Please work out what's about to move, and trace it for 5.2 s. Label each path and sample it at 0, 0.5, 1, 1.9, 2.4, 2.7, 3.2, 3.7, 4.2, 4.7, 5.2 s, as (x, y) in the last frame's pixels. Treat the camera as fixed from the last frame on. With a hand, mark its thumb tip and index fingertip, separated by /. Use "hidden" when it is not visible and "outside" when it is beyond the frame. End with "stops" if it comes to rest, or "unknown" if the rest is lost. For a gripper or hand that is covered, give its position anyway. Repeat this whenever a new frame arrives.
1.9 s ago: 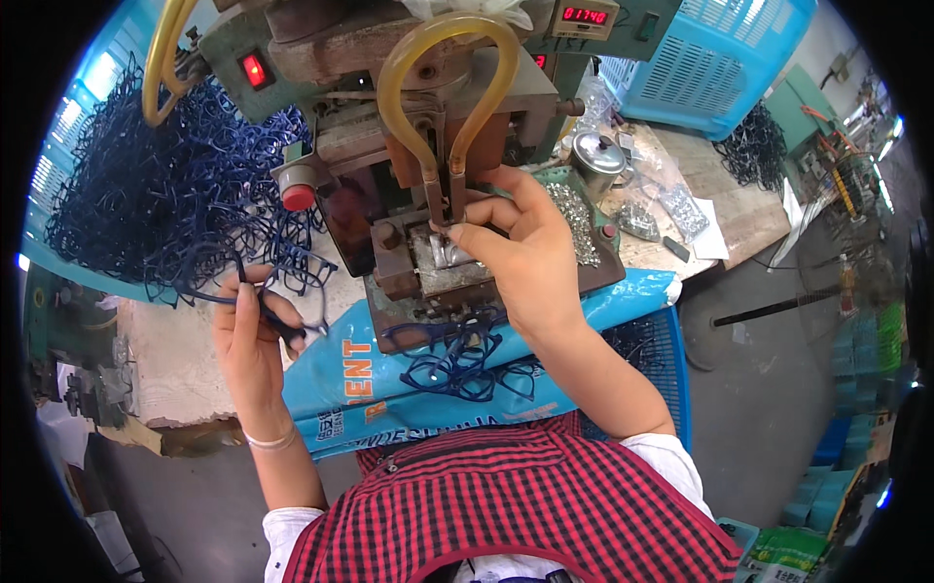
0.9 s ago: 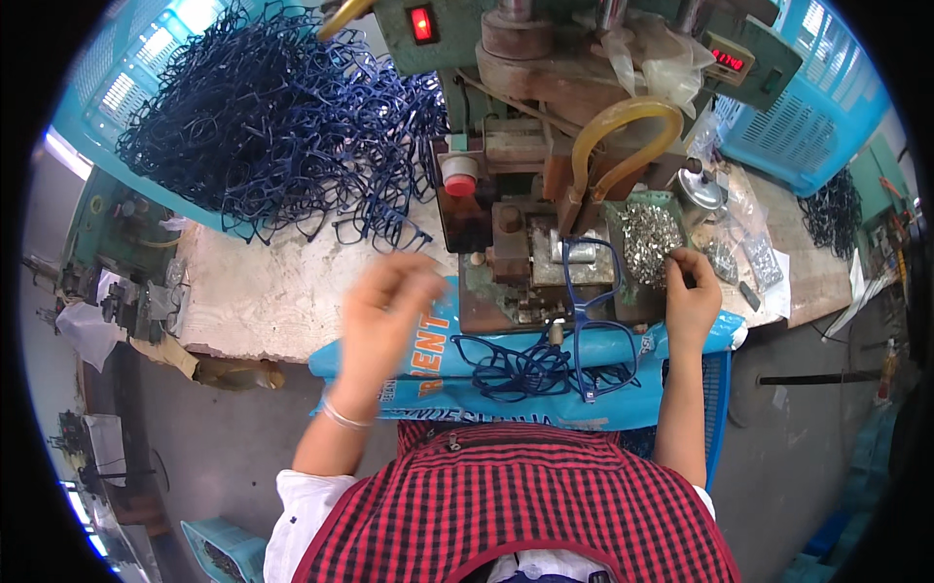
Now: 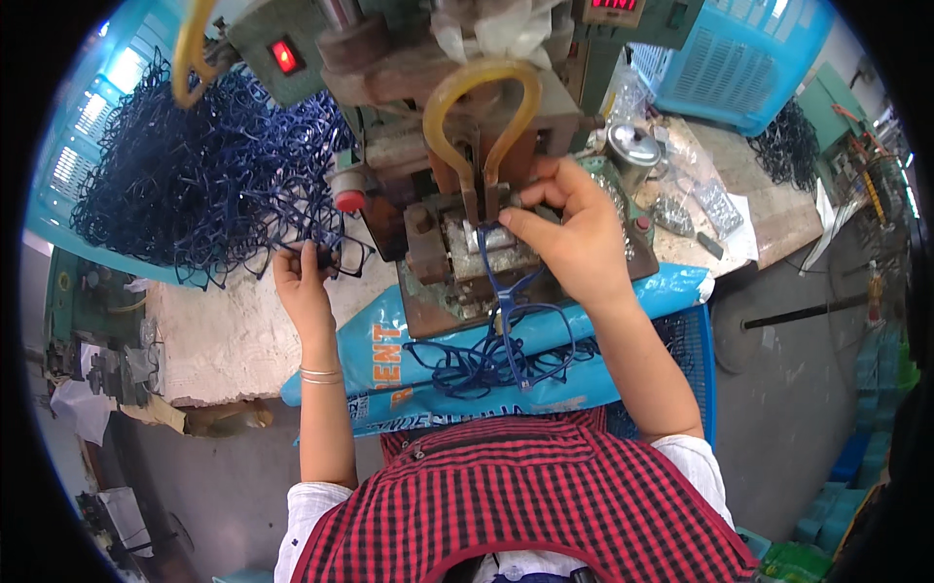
blue eyeglass frame: (321, 255) (304, 184) (523, 298) (369, 387) stops
blue eyeglass frame: hidden hidden hidden hidden hidden (316, 244) (298, 164) (434, 320) (526, 298) stops
left hand: (306, 243)/(306, 248) (260, 196)/(260, 192) (513, 320)/(504, 319) (332, 248)/(342, 229) (265, 225)/(279, 232) (306, 237)/(303, 233) (309, 188)/(272, 185) (433, 343)/(425, 342) (503, 320)/(504, 318) (260, 324)/(256, 327) (331, 263)/(325, 260)
right hand: (507, 218)/(519, 182) (488, 231)/(499, 171) (594, 212)/(604, 207) (600, 215)/(599, 206) (606, 235)/(600, 222) (495, 210)/(511, 145) (480, 219)/(506, 145) (628, 267)/(635, 247) (581, 219)/(583, 211) (601, 213)/(600, 206) (621, 243)/(619, 235)

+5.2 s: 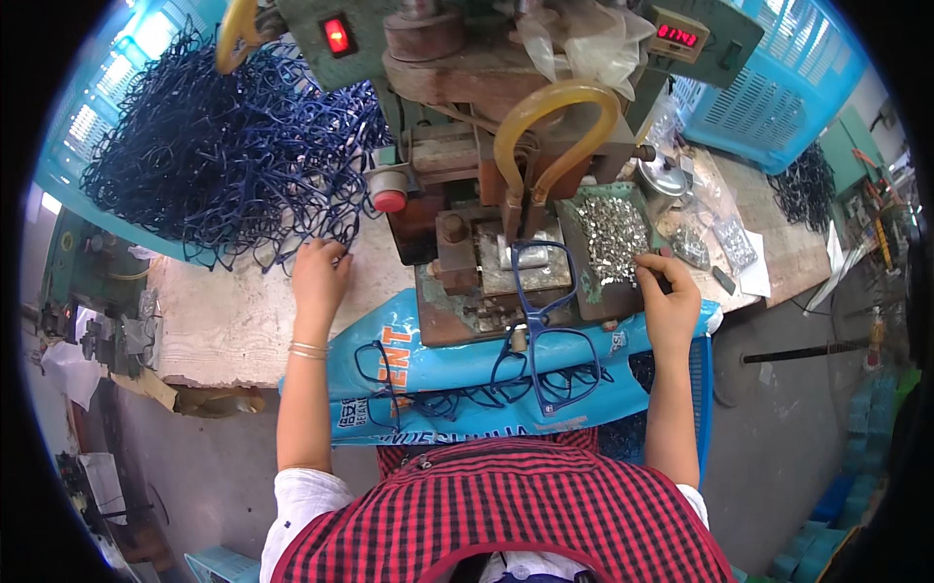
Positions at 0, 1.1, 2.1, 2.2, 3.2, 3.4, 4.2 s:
blue eyeglass frame: (330, 238) (510, 324) (545, 314) (545, 314) (545, 314) (545, 314) hidden
blue eyeglass frame: hidden hidden (312, 245) (316, 243) (361, 145) (362, 138) (551, 315)
left hand: (346, 255)/(340, 251) (484, 344)/(498, 335) (289, 254)/(307, 240) (294, 261)/(312, 247) (309, 183)/(299, 177) (325, 154)/(317, 158) (538, 349)/(533, 343)
right hand: (642, 270)/(641, 262) (621, 258)/(630, 243) (615, 232)/(614, 221) (615, 233)/(615, 221) (510, 237)/(530, 180) (514, 233)/(533, 182) (600, 246)/(605, 237)

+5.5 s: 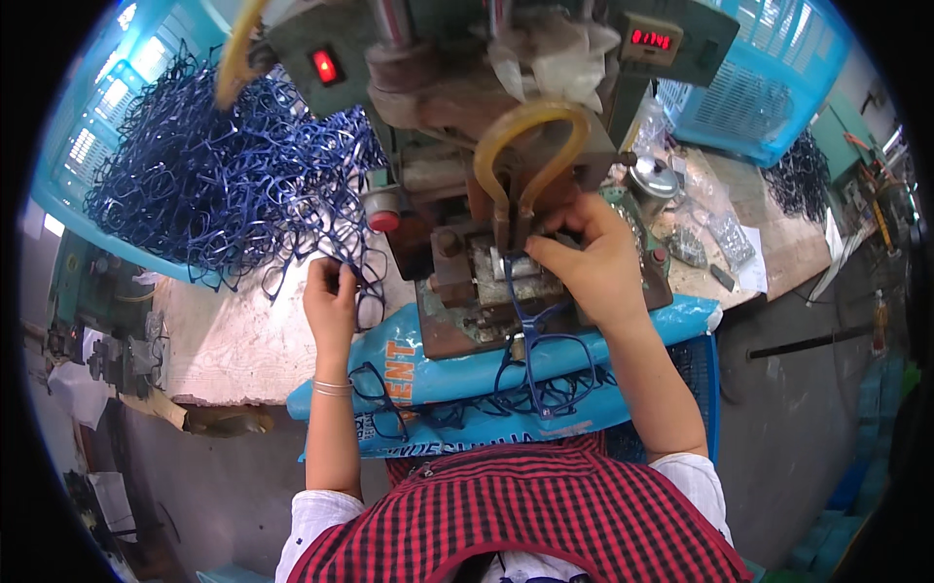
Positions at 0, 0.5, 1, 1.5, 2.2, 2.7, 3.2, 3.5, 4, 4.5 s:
blue eyeglass frame: (344, 265) (334, 197) (544, 325) (537, 332) (537, 332) (537, 332) hidden hidden hidden hidden
blue eyeglass frame: hidden hidden hidden hidden (316, 287) (320, 240) (345, 171) (344, 175) (367, 180) (386, 240)
left hand: (345, 265)/(342, 268) (300, 245)/(292, 221) (522, 360)/(527, 351) (393, 373)/(379, 360) (319, 288)/(315, 291) (310, 254)/(296, 240) (352, 214)/(306, 193) (343, 210)/(302, 186) (356, 218)/(327, 194) (406, 283)/(377, 268)
right hand: (530, 247)/(542, 212) (512, 259)/(526, 201) (609, 249)/(616, 244) (610, 245)/(618, 240) (603, 268)/(601, 259) (517, 248)/(531, 195) (514, 247)/(546, 191) (515, 241)/(541, 184) (510, 249)/(535, 190) (537, 281)/(541, 218)

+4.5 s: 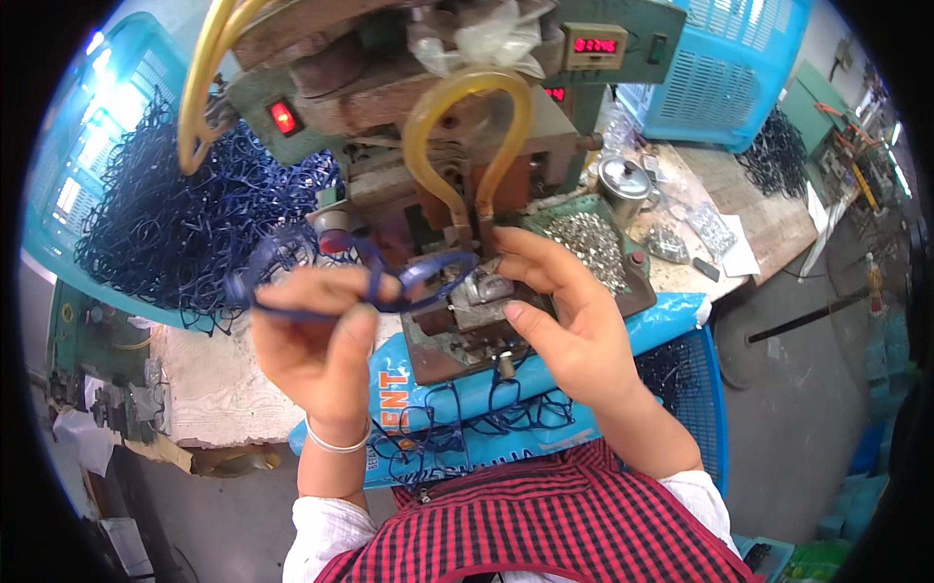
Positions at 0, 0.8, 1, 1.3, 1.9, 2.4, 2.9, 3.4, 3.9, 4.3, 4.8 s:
blue eyeglass frame: (358, 277) (531, 341) (525, 347) (525, 347) (525, 347) (525, 347) hidden hidden hidden hidden hidden
blue eyeglass frame: (356, 326) (356, 326) (356, 326) (353, 321) (322, 312) (314, 223) (515, 350) (506, 352) stops
blue eyeglass frame: hidden hidden hidden hidden hidden hidden (295, 305) (295, 305) (296, 291) (337, 321) (308, 287)
left hand: (380, 317)/(350, 304) (507, 389)/(512, 376) (374, 362)/(370, 342) (338, 346)/(352, 341) (321, 295)/(317, 296) (293, 256)/(276, 240) (495, 373)/(498, 373) (495, 392)/(504, 380) (297, 288)/(286, 298) (319, 295)/(324, 297) (294, 304)/(272, 285)
right hand: (513, 300)/(511, 238) (583, 255)/(588, 248) (594, 256)/(597, 249) (588, 243)/(587, 236) (500, 259)/(507, 222) (478, 268)/(490, 218) (598, 261)/(603, 252) (587, 247)/(587, 240) (571, 258)/(572, 248) (549, 273)/(546, 251) (496, 266)/(506, 207)

